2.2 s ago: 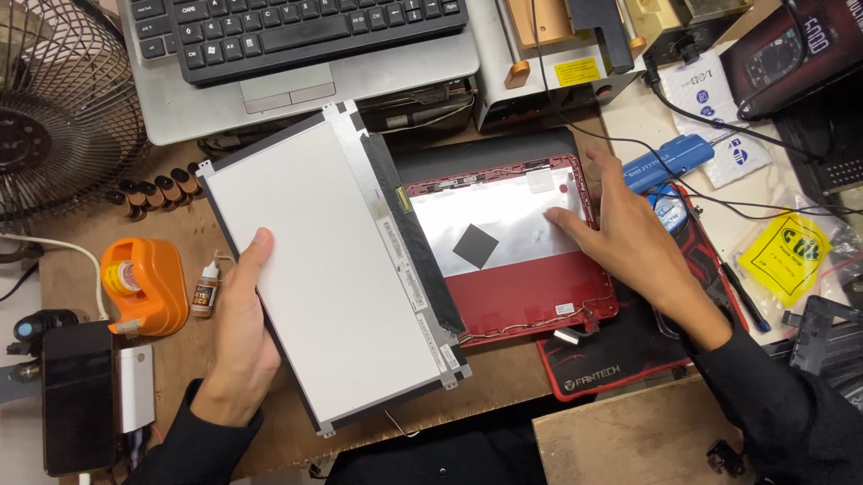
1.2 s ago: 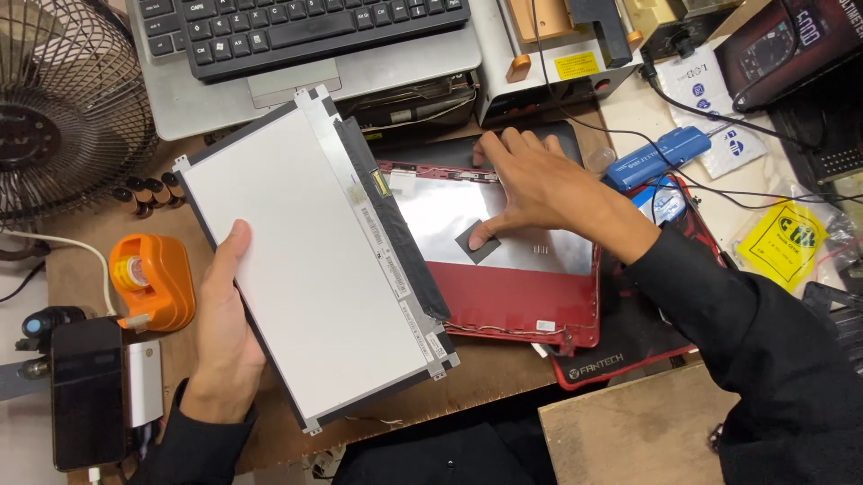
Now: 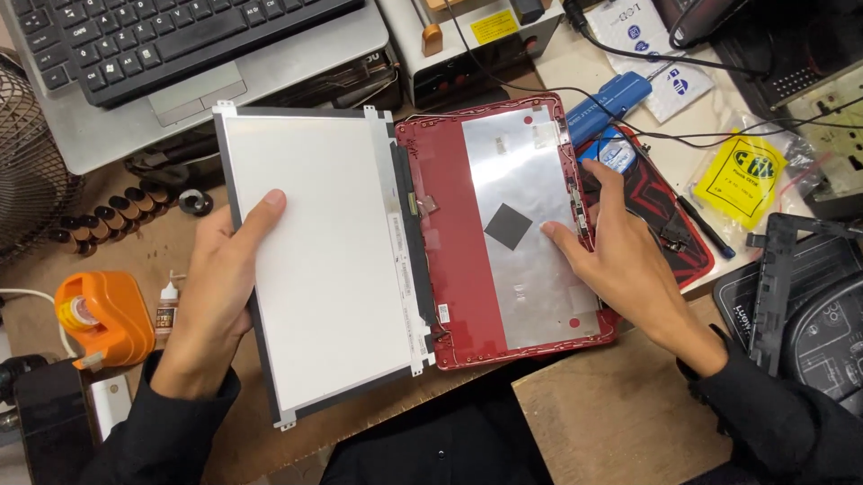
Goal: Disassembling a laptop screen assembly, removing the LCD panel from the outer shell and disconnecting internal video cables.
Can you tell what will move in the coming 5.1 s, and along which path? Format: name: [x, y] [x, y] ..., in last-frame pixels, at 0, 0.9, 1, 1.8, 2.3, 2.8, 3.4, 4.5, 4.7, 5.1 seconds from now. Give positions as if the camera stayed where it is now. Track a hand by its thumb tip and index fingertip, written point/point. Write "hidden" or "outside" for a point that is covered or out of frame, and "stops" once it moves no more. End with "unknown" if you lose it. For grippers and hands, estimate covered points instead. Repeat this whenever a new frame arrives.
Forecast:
laptop LCD panel: [328, 259] [295, 212] [296, 216] [322, 223] [318, 262] [319, 255] [321, 249] [310, 217] stops
red laptop lid shell: [510, 232] [492, 212] stops
left hand: [275, 196]/[294, 195] [252, 138]/[266, 117] [253, 144]/[263, 122] [285, 149]/[298, 127] [283, 196]/[286, 199] [289, 192]/[289, 198] [287, 186]/[289, 194] [273, 153]/[276, 168] stops
right hand: [550, 227]/[587, 165] [412, 226]/[395, 201] [408, 223]/[393, 205] [424, 221]/[417, 220] [426, 233]/[421, 224] [426, 232]/[423, 224] [425, 225]/[422, 217] [416, 195]/[415, 189] stops

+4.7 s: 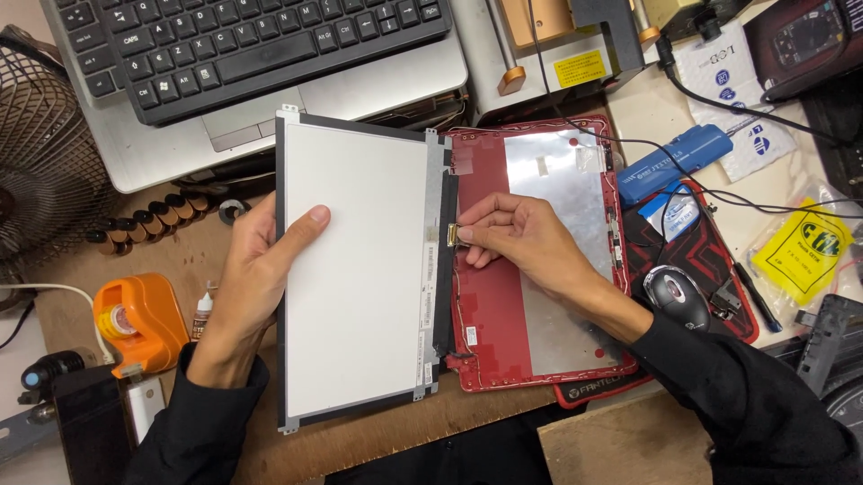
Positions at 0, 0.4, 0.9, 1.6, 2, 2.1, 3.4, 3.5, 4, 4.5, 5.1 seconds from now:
laptop LCD panel: [363, 265] [363, 269] [365, 270] [367, 283] [371, 285] [373, 287] [377, 286] [379, 290] [391, 291] [475, 286] [559, 260]
left hand: [331, 198]/[335, 211] [328, 200]/[332, 213] [332, 201]/[336, 214] [335, 205]/[335, 213] [338, 209]/[341, 214] [341, 213]/[346, 217] [348, 207]/[348, 218] [345, 209]/[348, 219] [361, 205]/[365, 205] [450, 229]/[466, 178] [485, 247]/[510, 221]
right hand: [462, 236]/[460, 224] [460, 236]/[458, 224] [460, 236]/[458, 226] [461, 239]/[455, 227] [460, 242]/[459, 224] [463, 242]/[461, 224] [473, 230]/[465, 215] [464, 237]/[464, 209] [451, 246]/[449, 235] [546, 236]/[474, 195] [645, 173]/[571, 179]

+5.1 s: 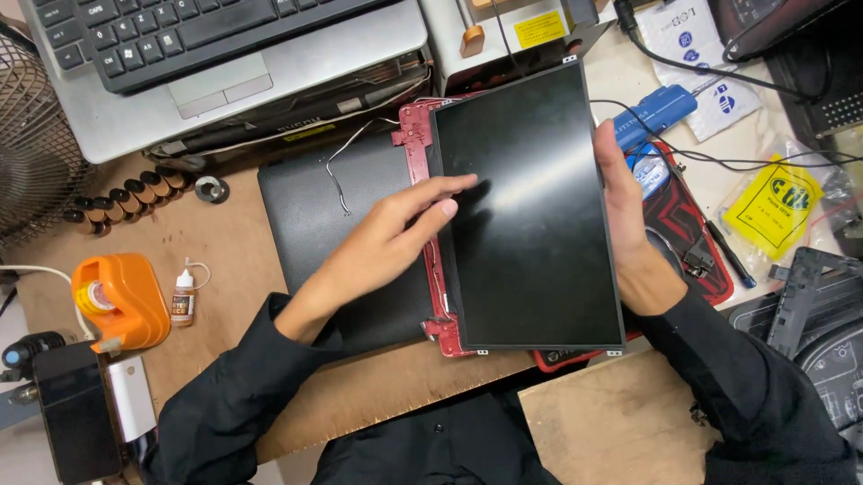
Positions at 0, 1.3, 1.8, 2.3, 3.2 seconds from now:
laptop LCD panel: [526, 216] [518, 218] [510, 228] [504, 235] [503, 234]
left hand: [450, 204]/[477, 180] [455, 263]/[472, 224] [448, 255]/[463, 226] [438, 232]/[457, 206] [438, 227]/[452, 205]
right hand: [604, 124]/[535, 136] [560, 153]/[535, 163] [553, 193]/[580, 147] [550, 196]/[568, 168] [584, 101]/[596, 100]

